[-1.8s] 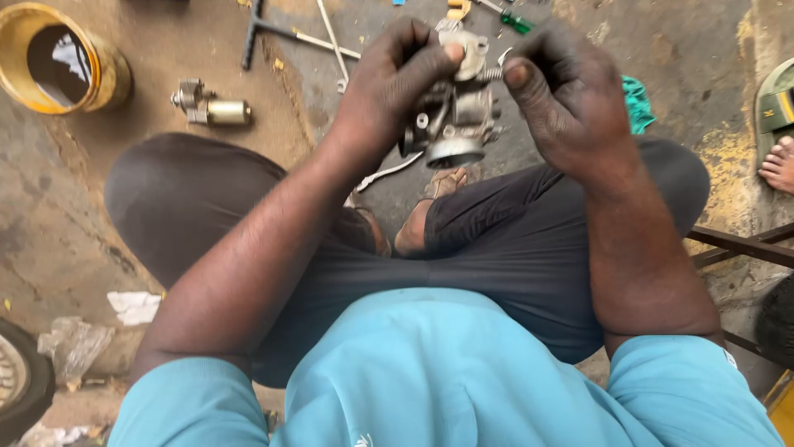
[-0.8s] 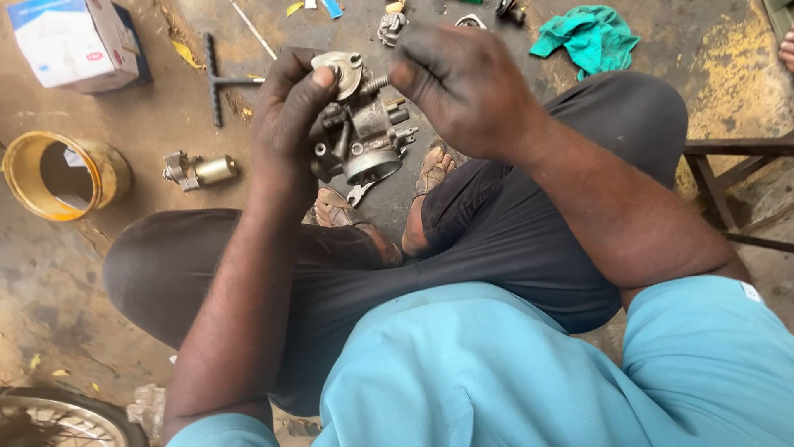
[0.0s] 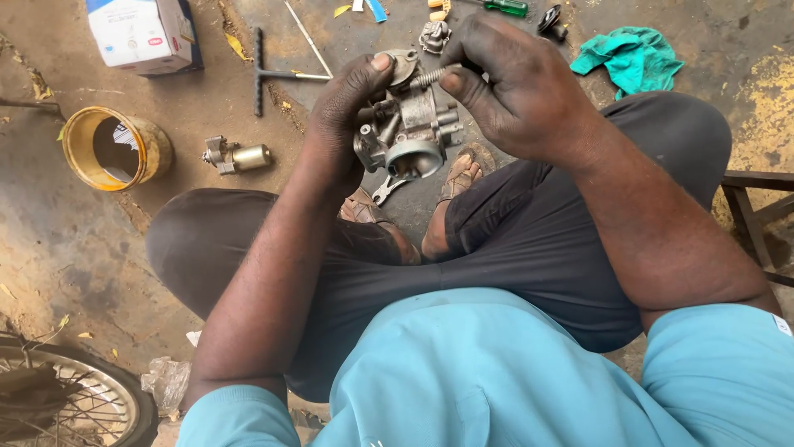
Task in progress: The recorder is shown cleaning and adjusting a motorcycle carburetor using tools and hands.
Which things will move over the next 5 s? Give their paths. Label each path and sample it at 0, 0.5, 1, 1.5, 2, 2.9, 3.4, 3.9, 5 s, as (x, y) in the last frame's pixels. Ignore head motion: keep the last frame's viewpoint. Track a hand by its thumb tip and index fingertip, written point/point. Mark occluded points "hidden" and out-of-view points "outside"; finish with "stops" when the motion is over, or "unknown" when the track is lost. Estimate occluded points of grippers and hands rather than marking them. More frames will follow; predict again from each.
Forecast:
metal carburetor: (408, 122) (412, 124) (412, 126) (410, 123) (405, 95) (393, 97) (400, 97) stops
left hand: (376, 63)/(397, 69) (385, 72)/(400, 79) (387, 74)/(400, 85) (379, 73)/(398, 82) (386, 88)/(393, 48) (374, 92)/(373, 55) (386, 96)/(371, 61) (397, 94)/(372, 59) (394, 93)/(367, 46)
right hand: (458, 87)/(461, 78) (443, 65)/(472, 85) (448, 53)/(469, 90) (447, 70)/(462, 93) (457, 44)/(481, 80) (431, 61)/(448, 83) (456, 39)/(464, 88) (454, 38)/(464, 90) (441, 66)/(450, 60)

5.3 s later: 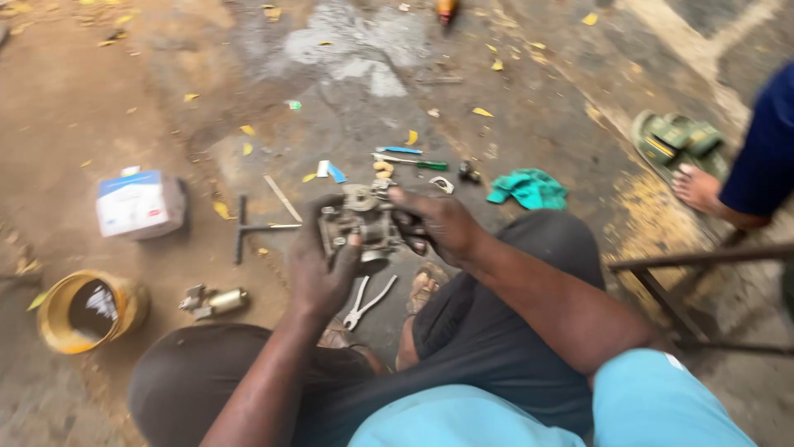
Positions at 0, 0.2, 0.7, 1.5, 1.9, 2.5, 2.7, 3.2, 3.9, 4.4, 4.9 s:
metal carburetor: (363, 226) (352, 229) (346, 239) (350, 242) (223, 194) (229, 178) (241, 174) (273, 177) (296, 183) stops
green-handled screwdriver: (416, 163) (416, 163) (416, 163) (416, 163) (416, 163) (416, 163) (420, 152) (392, 101) (413, 147) (393, 148) (385, 146)
left hand: (357, 234)/(339, 199) (347, 228)/(331, 199) (336, 240)/(325, 209) (342, 248)/(332, 214) (184, 199)/(209, 158) (190, 169)/(223, 162) (203, 166)/(230, 155) (245, 170)/(260, 152) (264, 178)/(287, 155) (269, 183)/(285, 158) (273, 189)/(279, 159)
right hand: (397, 189)/(403, 217) (381, 205)/(388, 200) (382, 212)/(389, 210) (388, 211)/(402, 241) (409, 114)/(413, 121) (449, 145)/(447, 140) (447, 155)/(447, 148) (411, 98)/(416, 82) (469, 142)/(506, 125) (464, 137)/(501, 115) (459, 129)/(483, 112)

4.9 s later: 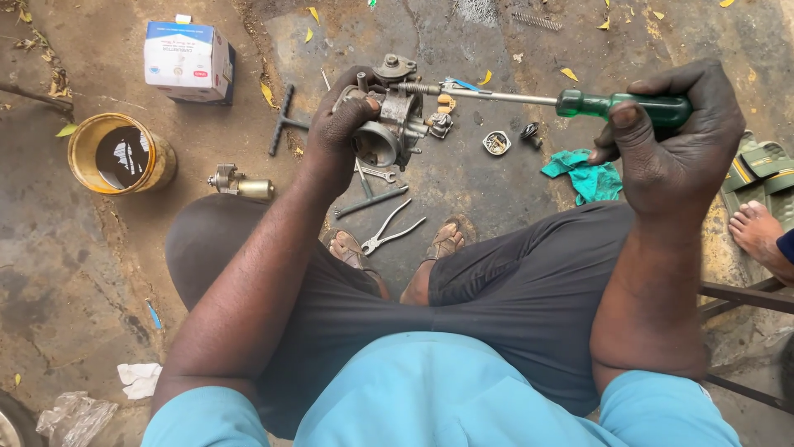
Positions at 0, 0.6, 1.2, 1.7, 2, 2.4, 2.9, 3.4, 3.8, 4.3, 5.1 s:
metal carburetor: (387, 114) (359, 100) (340, 100) (338, 103) (338, 108) (334, 112) (341, 106) (331, 100) (390, 101) (419, 129) (411, 119)
green-handled screwdriver: (562, 103) (515, 138) (475, 158) (474, 155) (468, 168) (474, 173) (472, 165) (491, 146) (509, 132) (492, 142) (489, 140)
left hand: (368, 108)/(378, 76) (346, 94)/(352, 61) (327, 90)/(336, 59) (324, 87)/(335, 58) (323, 92)/(337, 56) (321, 94)/(337, 65) (321, 77)/(331, 81) (278, 62)/(342, 58) (360, 63)/(399, 90) (420, 106)/(389, 80) (386, 91)/(391, 103)
right hand: (620, 109)/(648, 98) (544, 140)/(530, 133) (482, 163)/(476, 154) (477, 170)/(482, 142) (486, 160)/(472, 160) (483, 161)/(461, 167) (490, 148)/(473, 155) (505, 138)/(495, 133) (513, 129)/(496, 125) (490, 139)/(490, 124) (490, 134)/(490, 119)

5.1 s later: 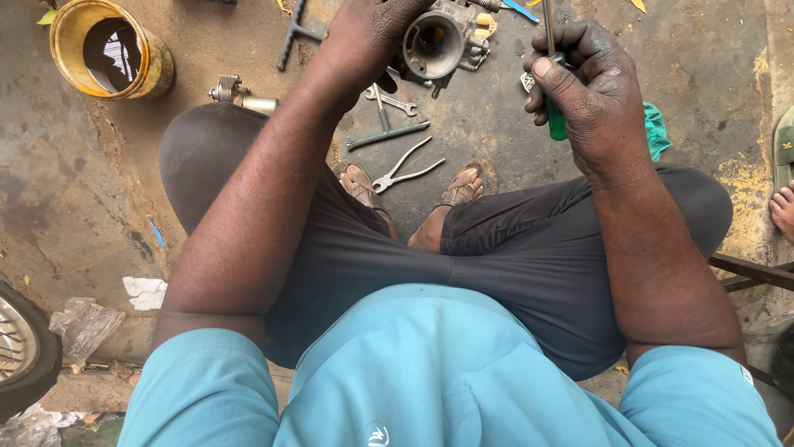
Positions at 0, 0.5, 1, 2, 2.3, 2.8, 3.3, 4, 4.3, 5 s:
metal carburetor: (443, 40) (458, 109) (457, 120) (453, 129) (452, 127) (444, 118) (446, 125) (451, 126) (452, 118) (460, 106)
green-handled screwdriver: (552, 58) (548, 87) (525, 88) (503, 87) (505, 88) (524, 96) (522, 98) (528, 98) (534, 96) (586, 60)
left hand: outside/(420, 18) (486, 77)/(452, 65) (487, 85)/(452, 95) (488, 102)/(445, 83) (488, 98)/(443, 93) (481, 90)/(451, 77) (484, 103)/(455, 73) (487, 103)/(466, 66) (482, 96)/(462, 59) (466, 97)/(468, 55)
right hand: (538, 64)/(540, 46) (508, 85)/(504, 58) (491, 91)/(486, 72) (483, 93)/(484, 88) (485, 91)/(482, 84) (491, 105)/(485, 66) (484, 108)/(479, 81) (486, 96)/(491, 79) (490, 107)/(492, 69) (564, 64)/(571, 43)

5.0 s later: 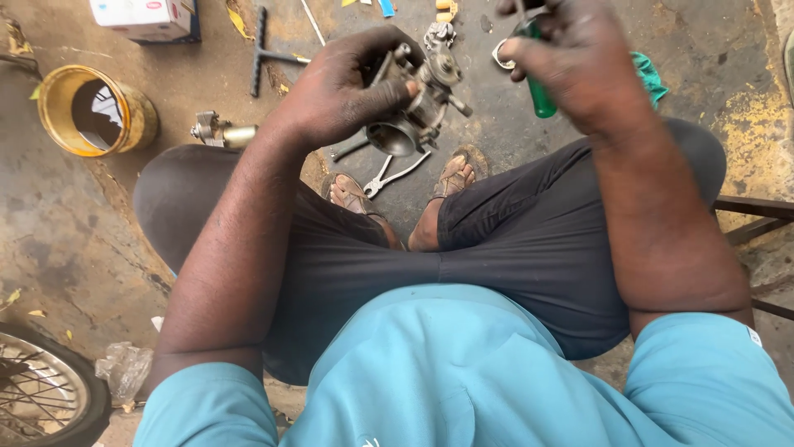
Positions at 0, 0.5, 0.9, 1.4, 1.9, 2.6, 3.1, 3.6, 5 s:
metal carburetor: (413, 102) (342, 23) (322, 21) (324, 24) (318, 24) (307, 26) (301, 15) outside (311, 19)
green-handled screwdriver: (526, 27) (526, 34) (502, 45) (489, 52) (490, 46) (459, 68) (453, 56) (459, 35) (456, 70)
left hand: (414, 92)/(410, 49) outside outside outside outside outside (222, 42)/(229, 44) (259, 82)/(263, 81) outside
right hand: (503, 37)/(509, 12) (525, 64)/(515, 3) (506, 71)/(502, 25) (488, 79)/(478, 40) (490, 73)/(487, 35) (466, 78)/(449, 58) (465, 64)/(446, 49) (453, 63)/(455, 35) (468, 65)/(459, 50)

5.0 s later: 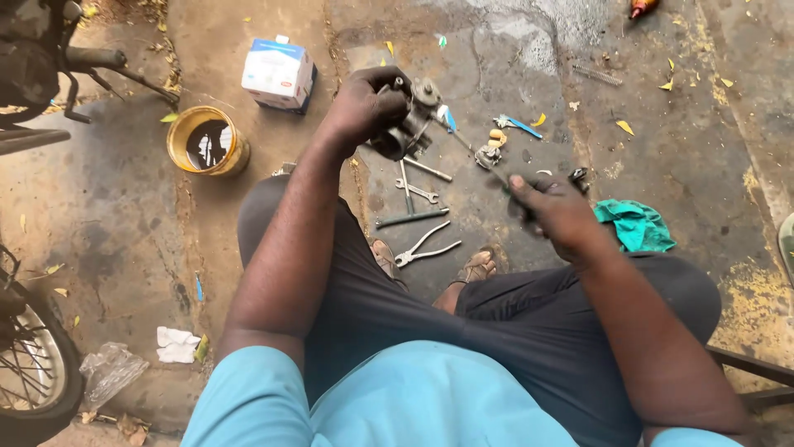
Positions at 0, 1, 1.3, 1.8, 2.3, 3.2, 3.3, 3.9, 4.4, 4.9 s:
metal carburetor: (409, 120) (443, 158) (449, 168) (441, 175) (456, 197) stops
green-handled screwdriver: (505, 181) (509, 169) (505, 171) (505, 164) (500, 170) (497, 171) (494, 172) (501, 162) (496, 167) (496, 172)
left hand: (400, 101)/(408, 98) (452, 125)/(435, 138) (464, 136)/(429, 155) (464, 140)/(427, 161) (482, 163)/(447, 166) (474, 160)/(449, 171) (474, 162)/(448, 171) (471, 164)/(448, 171) (481, 153)/(449, 172) (479, 160)/(446, 178)
right hand: (516, 180)/(510, 168) (492, 180)/(492, 167) (485, 181)/(485, 169) (486, 176)/(486, 167) (483, 176)/(482, 158) (477, 179)/(480, 167) (477, 177)/(478, 170) (482, 175)/(486, 157) (480, 175)/(483, 171) (483, 175)/(482, 163)

